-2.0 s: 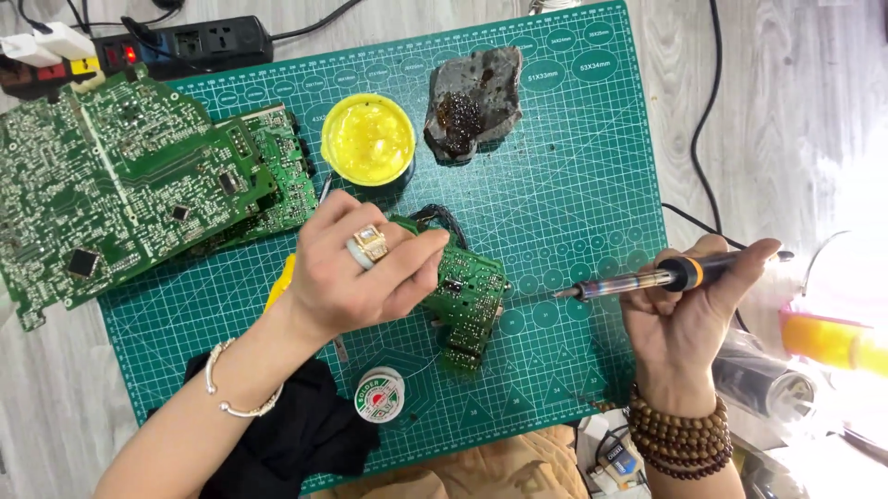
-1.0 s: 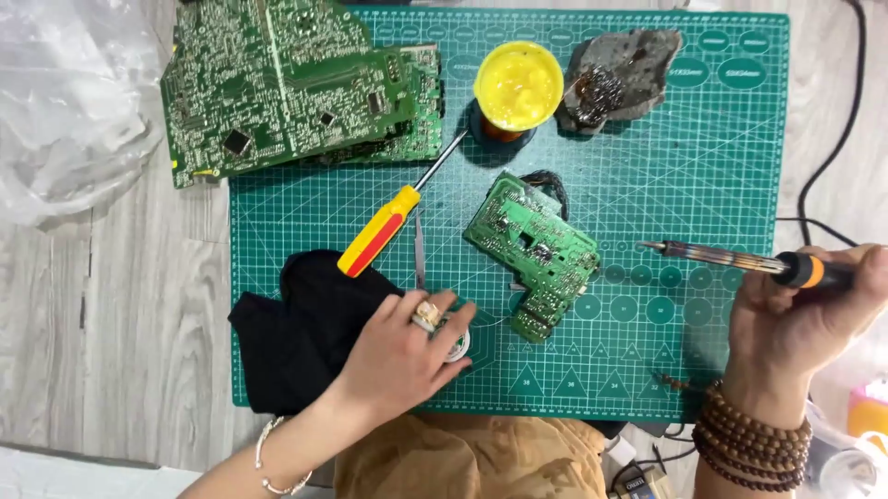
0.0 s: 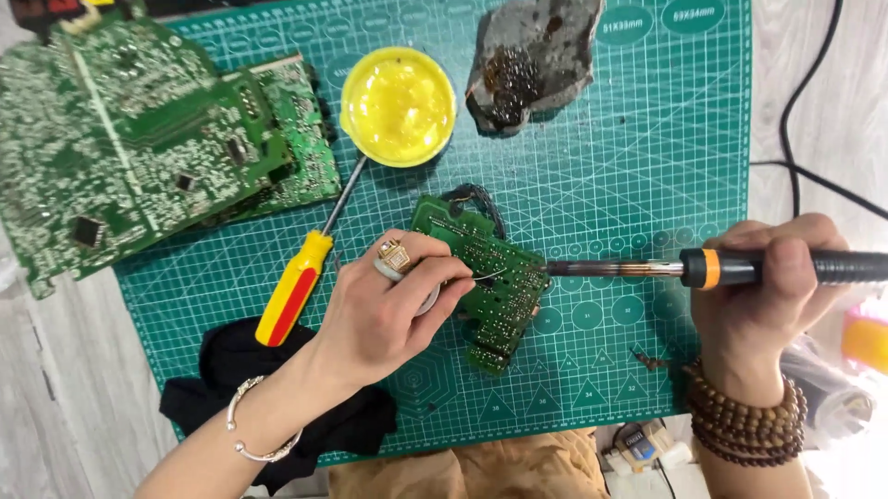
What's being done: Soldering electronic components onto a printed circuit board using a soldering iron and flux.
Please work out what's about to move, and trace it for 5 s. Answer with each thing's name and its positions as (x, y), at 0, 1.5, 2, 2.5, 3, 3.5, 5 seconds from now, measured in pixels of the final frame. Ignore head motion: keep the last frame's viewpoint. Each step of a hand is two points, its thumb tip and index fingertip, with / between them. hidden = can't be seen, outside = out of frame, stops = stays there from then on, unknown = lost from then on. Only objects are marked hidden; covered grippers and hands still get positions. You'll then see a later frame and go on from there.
black and orange soldering iron: (691, 268) (652, 265) (649, 266) (649, 265) (655, 264) (680, 250) (714, 257)
small white solder wire spool: (427, 299) hidden hidden (437, 299) (433, 300) (435, 284) (431, 279)
left hand: (464, 284)/(460, 276) (463, 267)/(460, 265) (464, 268)/(461, 265) (464, 267)/(462, 265) (462, 268)/(459, 266) (470, 274)/(467, 264) (469, 264)/(462, 258)
right hand: (782, 246)/(759, 262) (731, 242)/(724, 254) (728, 244)/(721, 254) (728, 241)/(723, 254) (738, 244)/(729, 251) (774, 231)/(749, 246) (804, 234)/(780, 254)

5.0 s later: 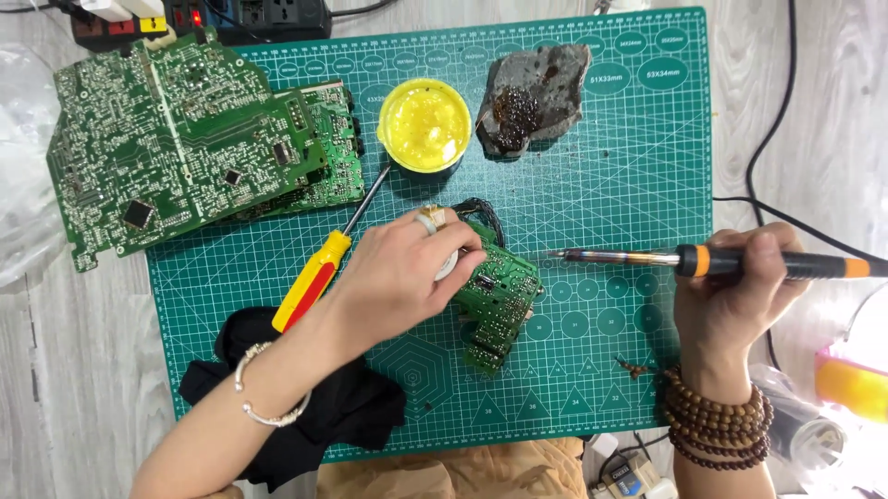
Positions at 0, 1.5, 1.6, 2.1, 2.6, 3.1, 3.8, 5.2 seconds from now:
black and orange soldering iron: (687, 261) (640, 260) stops
right hand: (758, 239)/(741, 257) (705, 240)/(694, 251) (705, 240)/(693, 251) (704, 240)/(691, 254) stops

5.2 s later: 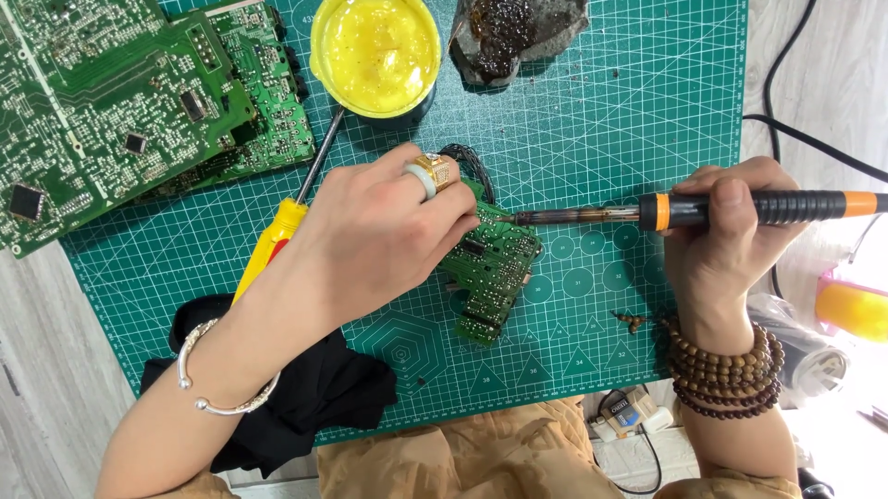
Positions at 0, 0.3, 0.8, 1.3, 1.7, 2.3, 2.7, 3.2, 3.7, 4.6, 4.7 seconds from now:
black and orange soldering iron: (649, 212) (649, 211) (650, 211) (651, 212) (650, 211) (649, 212) (648, 211) (652, 211) (680, 203) stops
left hand: (468, 207)/(459, 207) (468, 207)/(460, 207) (471, 207)/(459, 208) (470, 208)/(461, 209) (470, 208)/(462, 209) (469, 207)/(461, 207) (467, 207)/(459, 206) (467, 206)/(456, 203) (422, 337)/(413, 329) (422, 347)/(420, 334) (430, 348)/(424, 331)
right hand: (731, 185)/(714, 194) (730, 185)/(715, 192) (733, 185)/(716, 193) (736, 186)/(719, 192) (735, 186)/(720, 192) (734, 186)/(721, 191) (732, 184)/(716, 190) (740, 186)/(720, 192) (777, 171)/(755, 186) (781, 176)/(756, 196) (780, 175)/(761, 192)

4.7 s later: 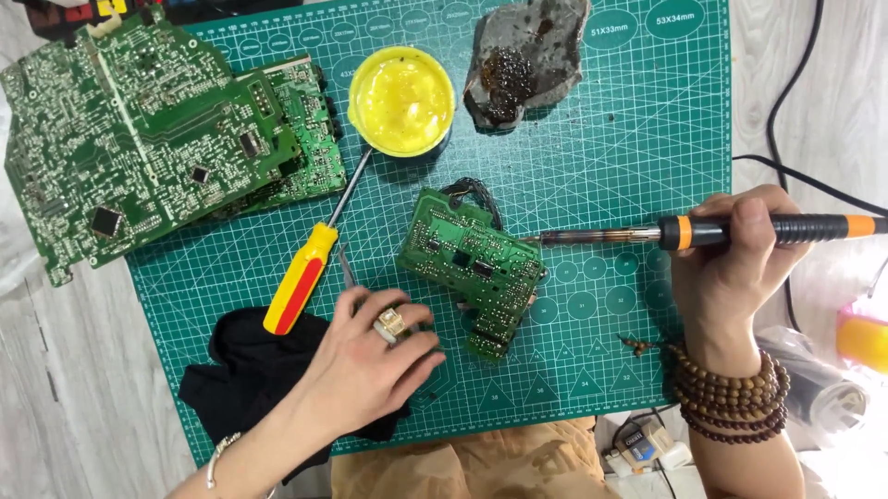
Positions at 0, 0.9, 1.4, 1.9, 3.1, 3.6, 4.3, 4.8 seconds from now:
black and orange soldering iron: (670, 233) (661, 241) (655, 242) (655, 244) (660, 245) (656, 243) (723, 221) (723, 220)
left hand: (438, 357)/(433, 341) (482, 235)/(471, 233) (478, 235)/(467, 234) (478, 233)/(470, 232) (476, 247)/(483, 236) stops
right hand: (750, 210)/(736, 224) (734, 211)/(717, 227) (729, 215)/(708, 227) (731, 215)/(708, 228) (737, 218)/(713, 230) (733, 215)/(717, 229) (817, 202)/(772, 218) (818, 200)/(767, 208)

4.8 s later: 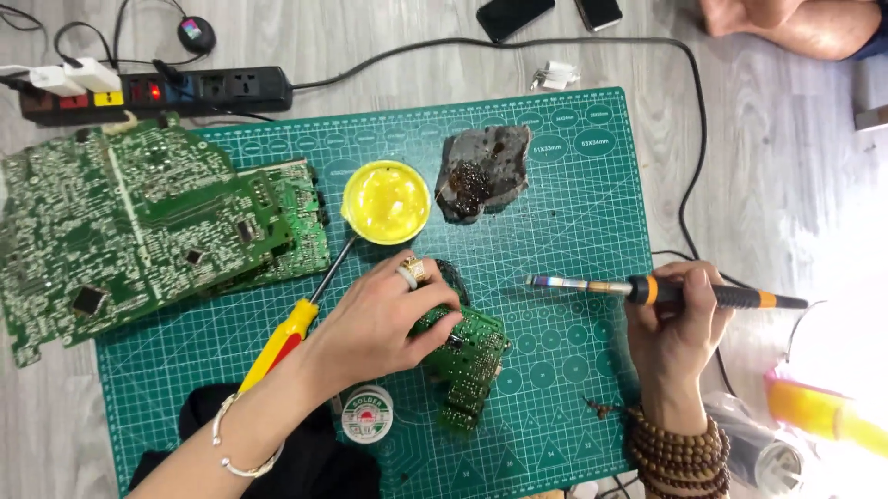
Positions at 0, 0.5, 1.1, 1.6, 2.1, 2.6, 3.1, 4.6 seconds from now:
black and orange soldering iron: (640, 290) (580, 235) (596, 247) (587, 245) (595, 239) (579, 251) (583, 241) (581, 243)
left hand: (453, 315)/(449, 309) (460, 320)/(437, 322) (451, 343)/(415, 366) (422, 345)/(398, 361) (405, 326)/(380, 352) (403, 320)/(376, 346) (402, 316)/(375, 343) (406, 311)/(377, 336)
right hand: (698, 272)/(668, 280) (619, 239)/(608, 228) (641, 243)/(626, 241) (629, 248)/(613, 239) (636, 243)/(625, 226) (600, 265)/(603, 251) (614, 262)/(611, 233) (613, 270)/(610, 232)

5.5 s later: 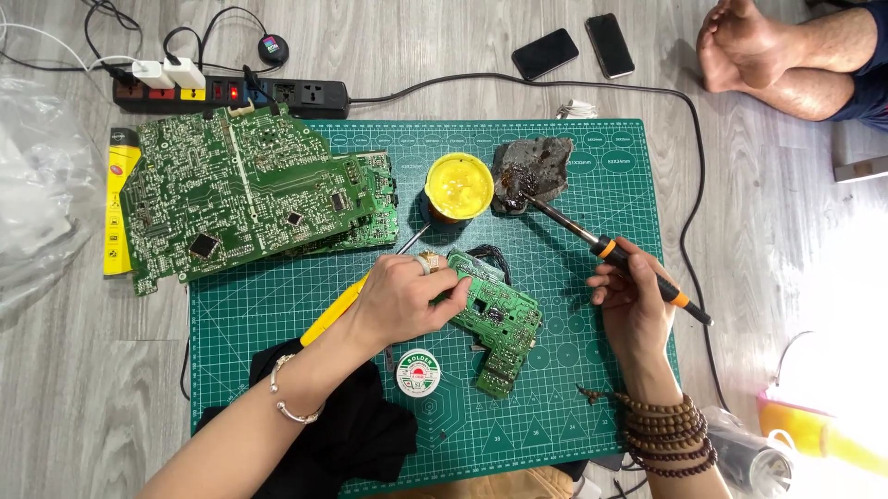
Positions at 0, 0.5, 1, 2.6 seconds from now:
black and orange soldering iron: (602, 247) (603, 243) (654, 230) (656, 200)
right hand: (636, 258)/(622, 238) (629, 254)/(619, 250) (699, 234)/(671, 229) (703, 193)/(677, 199)

